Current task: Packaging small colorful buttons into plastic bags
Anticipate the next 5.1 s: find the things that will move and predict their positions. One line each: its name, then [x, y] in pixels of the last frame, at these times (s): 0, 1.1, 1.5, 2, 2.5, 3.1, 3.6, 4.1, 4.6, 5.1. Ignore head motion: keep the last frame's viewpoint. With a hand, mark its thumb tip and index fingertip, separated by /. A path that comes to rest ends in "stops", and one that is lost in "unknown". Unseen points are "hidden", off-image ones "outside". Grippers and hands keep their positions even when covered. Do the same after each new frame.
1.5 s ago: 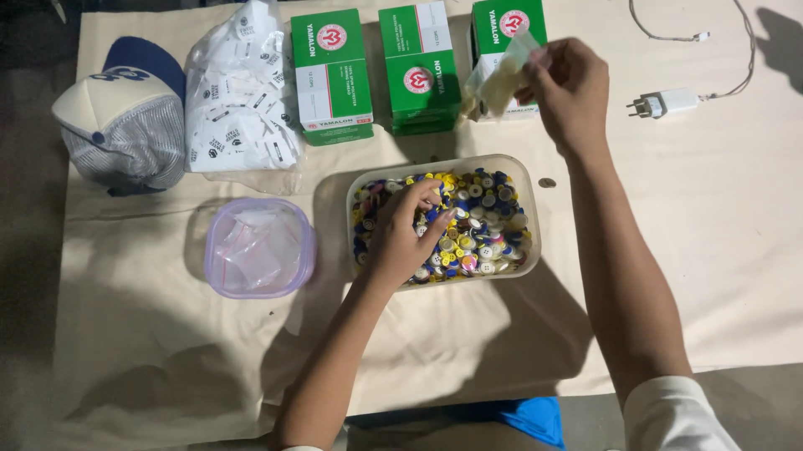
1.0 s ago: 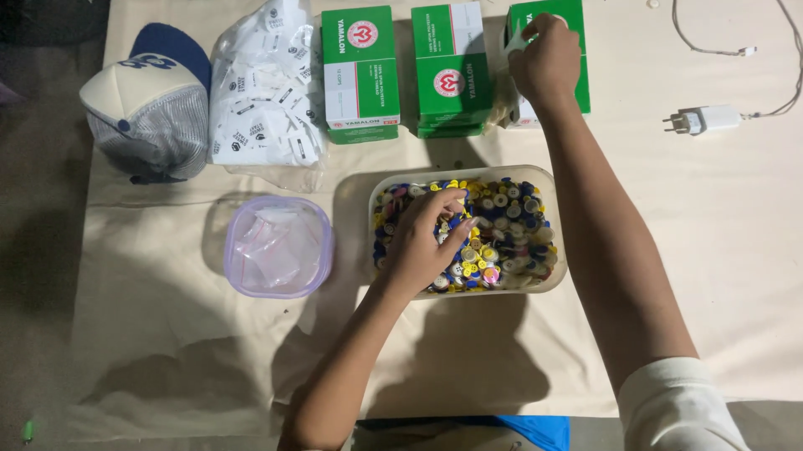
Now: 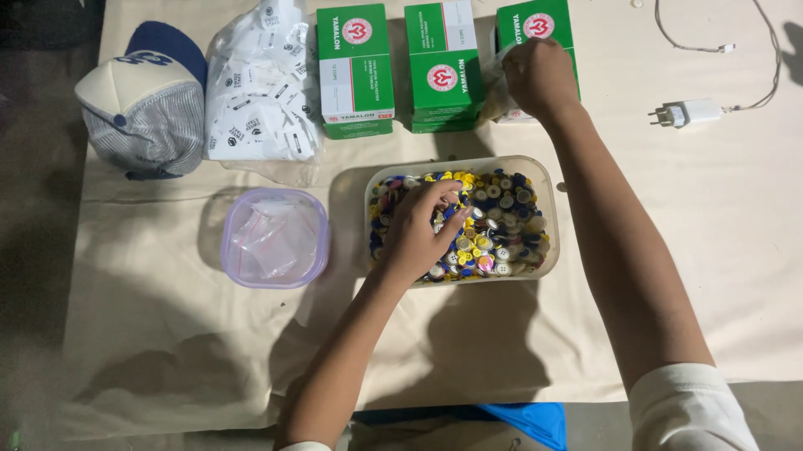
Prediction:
small empty clear zip bag: hidden [280, 245] [276, 215] [452, 207] [459, 204] [459, 195] [453, 192] [454, 213] stops
left hand: [465, 210]/[459, 191] [293, 245]/[283, 235] [262, 216]/[257, 214] [454, 188]/[463, 179] [454, 196]/[448, 187] [444, 186]/[436, 171] [461, 198]/[439, 155] [465, 212]/[461, 208] [464, 202]/[454, 202] [464, 204]/[460, 204]
right hand: [521, 66]/[517, 79] [496, 225]/[495, 213] [495, 222]/[497, 215] [470, 190]/[467, 190] [477, 189]/[475, 190] [482, 176]/[478, 179] [479, 186]/[476, 190] [465, 216]/[473, 216] [467, 214]/[475, 215] [469, 211]/[472, 215]

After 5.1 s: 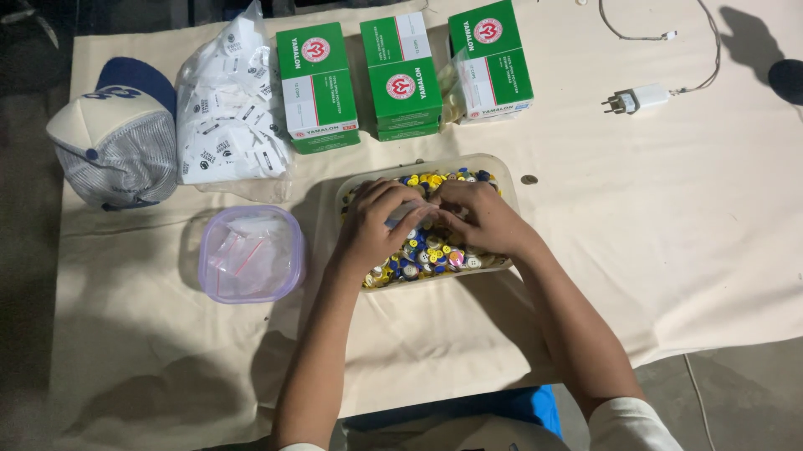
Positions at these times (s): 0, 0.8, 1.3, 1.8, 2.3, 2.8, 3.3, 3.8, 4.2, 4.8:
small empty clear zip bag: [415, 214] [414, 211] [411, 215] [421, 151] [422, 172] [433, 171] [417, 171] [424, 193] [432, 179] [425, 206]
left hand: [424, 204]/[421, 205] [409, 194]/[409, 201] [420, 205]/[412, 213] [412, 194]/[393, 198] [421, 201]/[414, 203] [417, 206]/[414, 205] [421, 208]/[418, 209] [415, 212]/[404, 226] [430, 211]/[427, 177] [436, 217]/[432, 189]
right hand: [432, 211]/[436, 215] [435, 212]/[434, 209] [430, 216]/[431, 219] [449, 179]/[453, 179] [431, 208]/[440, 206] [428, 212]/[430, 207] [432, 214]/[428, 206] [432, 220]/[428, 210] [455, 191]/[449, 190] [440, 198]/[443, 202]

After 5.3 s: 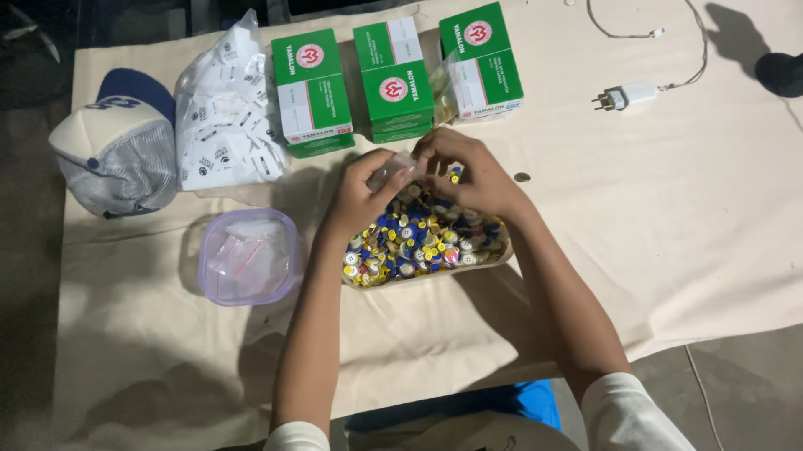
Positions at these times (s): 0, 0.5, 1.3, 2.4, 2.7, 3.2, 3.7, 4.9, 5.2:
small empty clear zip bag: [397, 170] [405, 183] [414, 184] [419, 198] [419, 200] [418, 182] [416, 189] [415, 189] [422, 179]
left hand: [409, 171]/[408, 172] [418, 200]/[405, 157] [397, 179]/[409, 186] [421, 196]/[418, 193] [419, 199]/[417, 199] [401, 186]/[413, 170] [395, 177]/[403, 176] [425, 209]/[414, 162] [418, 204]/[412, 161]
right hand: [420, 175]/[417, 165] [427, 179]/[425, 175] [437, 184]/[441, 181] [432, 210]/[425, 203] [428, 215]/[421, 201] [439, 186]/[434, 176] [437, 191]/[435, 190] [434, 185]/[436, 182] [443, 172]/[445, 171]

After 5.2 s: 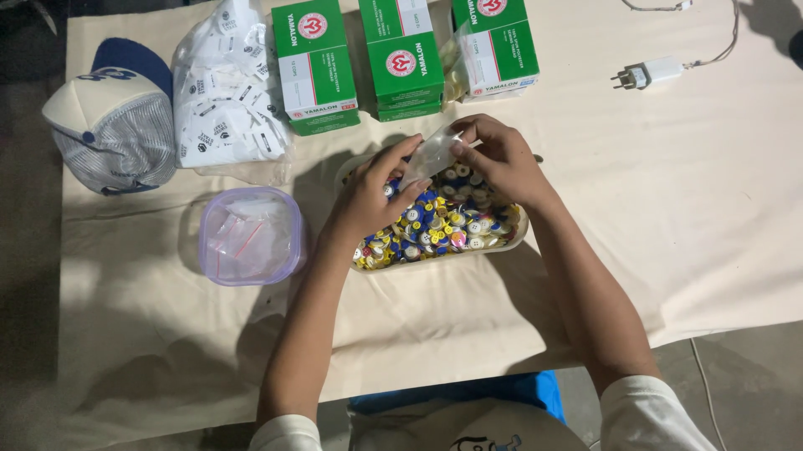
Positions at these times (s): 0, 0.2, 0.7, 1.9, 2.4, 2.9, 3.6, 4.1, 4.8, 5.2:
small empty clear zip bag: [432, 157] [431, 152] [425, 154] [338, 151] [330, 149] [335, 149] stops
left hand: [426, 183]/[421, 137] [410, 164]/[422, 141] [399, 155]/[401, 122] [310, 130]/[341, 114] [302, 129]/[330, 113] [306, 130]/[333, 114] [309, 129]/[336, 115] stops
right hand: [454, 149]/[455, 149] [455, 144]/[457, 147] [450, 158]/[450, 160] [418, 249]/[411, 182] [401, 232]/[390, 214] [408, 232]/[395, 213] [398, 194]/[388, 171] [416, 212]/[398, 196] [443, 196]/[437, 179] [412, 215]/[407, 199]

